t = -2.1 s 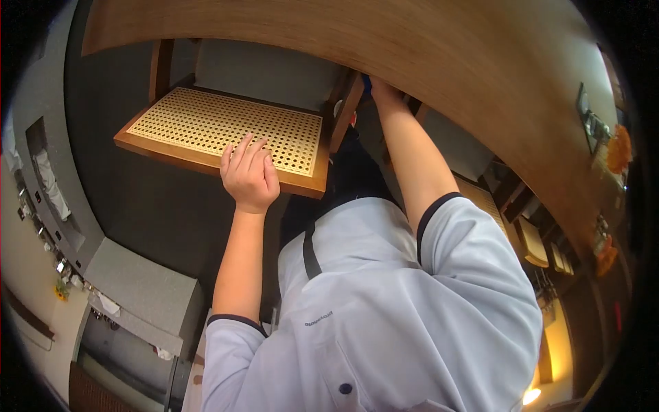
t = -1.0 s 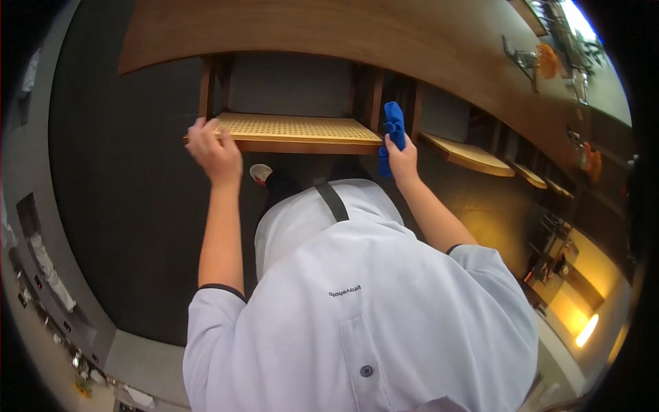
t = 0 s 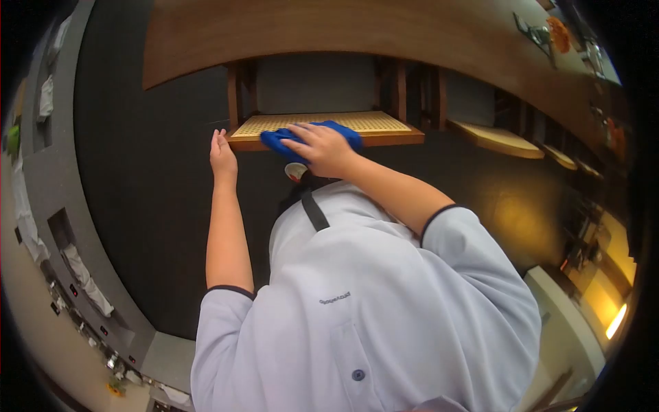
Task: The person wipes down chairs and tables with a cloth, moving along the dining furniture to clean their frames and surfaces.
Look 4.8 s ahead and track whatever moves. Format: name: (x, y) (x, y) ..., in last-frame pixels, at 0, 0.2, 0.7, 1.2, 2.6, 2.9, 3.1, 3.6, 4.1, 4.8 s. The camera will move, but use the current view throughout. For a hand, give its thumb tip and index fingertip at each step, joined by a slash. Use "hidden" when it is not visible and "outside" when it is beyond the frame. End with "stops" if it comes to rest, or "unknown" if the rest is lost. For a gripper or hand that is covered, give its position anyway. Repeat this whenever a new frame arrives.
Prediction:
blue cleaning cloth: (309, 140) (360, 136) (269, 142) (180, 141) (224, 77) (229, 82) (231, 77) (234, 82) (237, 114) (101, 112)
left hand: (218, 134)/(218, 129) (217, 134)/(216, 130) (203, 137)/(224, 130) (184, 168)/(206, 167) (229, 209)/(237, 215) (232, 203)/(239, 210) (231, 194)/(243, 200) (218, 191)/(223, 196) (194, 196)/(198, 198) unknown
right hand: (307, 159)/(286, 140) (361, 151)/(343, 134) (272, 156)/(250, 136) (192, 144)/(172, 143) (226, 84)/(227, 66) (232, 88)/(229, 68) (232, 83)/(234, 69) (226, 102)/(229, 89) (238, 135)/(244, 127) (99, 109)/(104, 105)

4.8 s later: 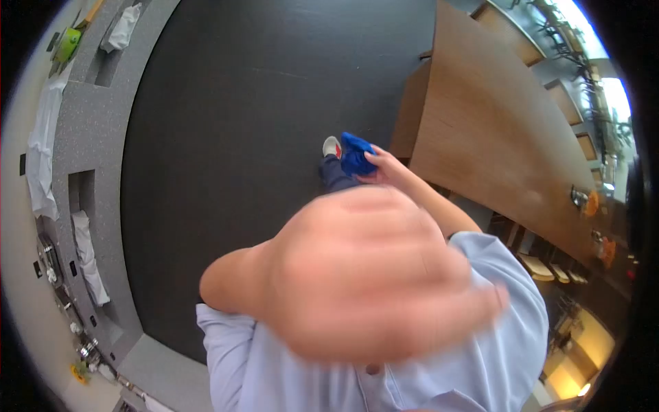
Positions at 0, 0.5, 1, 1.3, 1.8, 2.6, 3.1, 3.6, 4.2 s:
blue cleaning cloth: (356, 156) (353, 85) (350, 76) (362, 63) outside (430, 21) (424, 30) (426, 27) hidden
left hand: (452, 291)/(473, 277) outside unknown
right hand: (364, 153)/(357, 145) (354, 80)/(355, 82) (352, 69)/(357, 76) (364, 55)/(368, 63) outside (427, 14)/(431, 26) (429, 23)/(425, 32) (432, 23)/(427, 30) (426, 39)/(421, 43)

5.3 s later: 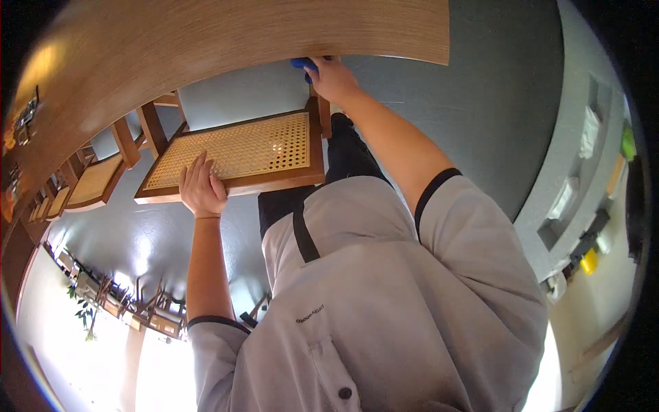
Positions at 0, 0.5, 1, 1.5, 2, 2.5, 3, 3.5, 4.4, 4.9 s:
blue cleaning cloth: (305, 67) (317, 110) (326, 163) (306, 172) (308, 173) (229, 192) (217, 192) (281, 178) (131, 175) (147, 125)
left hand: (213, 172)/(211, 161) (214, 172)/(214, 162) (256, 186)/(253, 168) (258, 185)/(257, 166) (159, 183)/(154, 172) (145, 185)/(150, 175) (147, 182)/(154, 174) (144, 176)/(149, 170) (98, 190)/(106, 184) (99, 185)/(100, 178)
right hand: (307, 70)/(306, 50) (317, 121)/(316, 109) (320, 174)/(335, 158) (300, 186)/(305, 172) (293, 186)/(298, 173) (200, 197)/(207, 185) (196, 205)/(195, 193) (255, 176)/(263, 174) (119, 172)/(126, 166) (148, 139)/(159, 116)

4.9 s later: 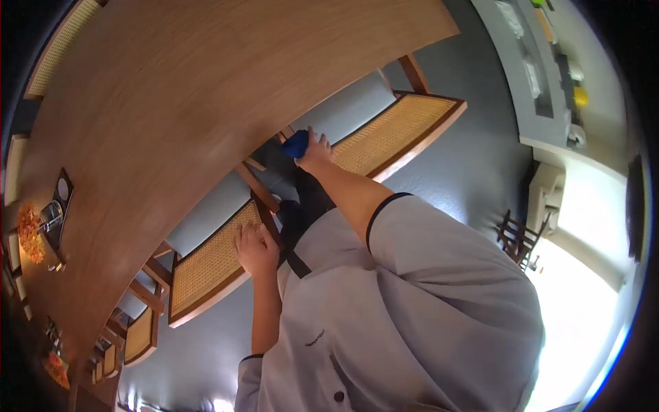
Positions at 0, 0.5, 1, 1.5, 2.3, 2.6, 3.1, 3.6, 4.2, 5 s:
blue cleaning cloth: (297, 144) (296, 145) (295, 147) (250, 193) hidden hidden (266, 190) (277, 224) (248, 264) (261, 247)
left hand: (263, 228)/(254, 224) (261, 229)/(256, 226) (269, 229)/(262, 226) (225, 269)/(225, 264) (231, 167)/(234, 167) (239, 159)/(233, 156) (268, 207)/(263, 205) (254, 233)/(254, 232) (212, 310)/(205, 297) (269, 278)/(258, 260)
right hand: (302, 158)/(312, 128) (266, 118)/(273, 101) (298, 160)/(311, 147) (246, 211)/(264, 180) (223, 163)/(227, 144) (229, 152)/(231, 135) (263, 198)/(269, 194) (274, 223)/(274, 223) (231, 289)/(229, 272) (267, 267)/(257, 252)

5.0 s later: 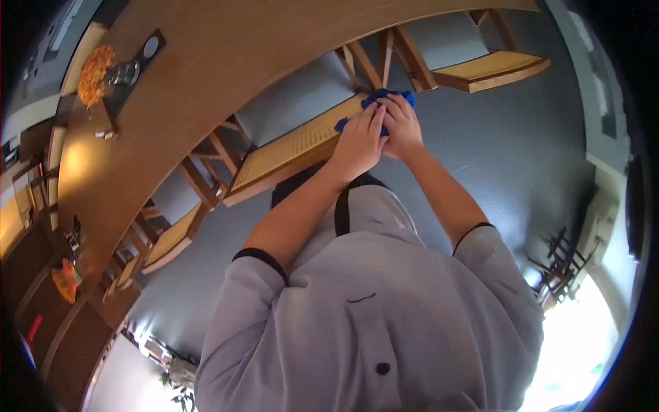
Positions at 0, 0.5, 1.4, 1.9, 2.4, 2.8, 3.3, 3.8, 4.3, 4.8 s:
blue cleaning cloth: (379, 106) (327, 138) (196, 197) (223, 159) (213, 150) (225, 151) (217, 149) (217, 150) (191, 186) (196, 188)
left hand: (381, 139)/(380, 108) (308, 179)/(303, 151) (198, 207)/(200, 195) (221, 188)/(226, 183) (217, 152)/(219, 155) (223, 159)/(224, 155) (218, 202)/(224, 201) (163, 251)/(163, 249) (174, 240)/(176, 236) (174, 238)/(173, 230)
right hand: (378, 134)/(373, 110) (310, 170)/(305, 145) (188, 215)/(181, 209) (232, 170)/(220, 174) (214, 142)/(210, 135) (224, 157)/(229, 144) (204, 134)/(209, 120) (220, 167)/(227, 157) (189, 193)/(200, 179) (176, 170)/(178, 157)

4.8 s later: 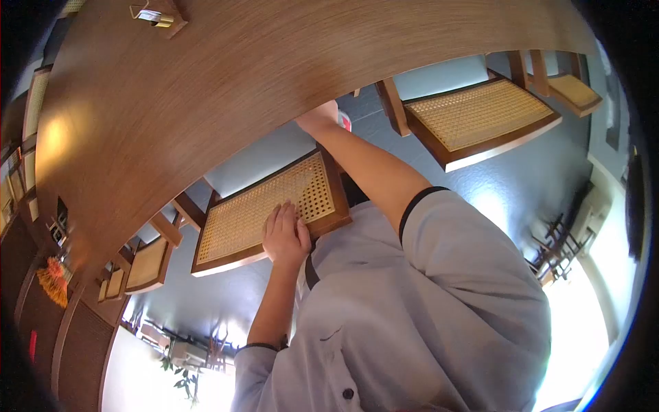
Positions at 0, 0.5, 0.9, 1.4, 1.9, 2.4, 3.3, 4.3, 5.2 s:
blue cleaning cloth: (320, 138) (326, 142) (312, 123) (339, 151) (344, 220) (337, 210) (270, 247) (245, 261) (152, 241)
left hand: (299, 220)/(293, 206) (300, 220)/(295, 208) (298, 221)/(293, 206) (303, 231)/(302, 219) (289, 243)/(278, 222) (288, 243)/(274, 221) (202, 276)/(198, 261) (227, 266)/(226, 256) (160, 275)/(158, 266)
right hand: (293, 105)/(299, 86) (323, 152)/(335, 132) (289, 103)/(298, 80) (337, 159)/(342, 163) (338, 226)/(351, 209) (337, 216)/(346, 204) (249, 254)/(258, 246) (248, 271)/(229, 264) (166, 250)/(154, 236)

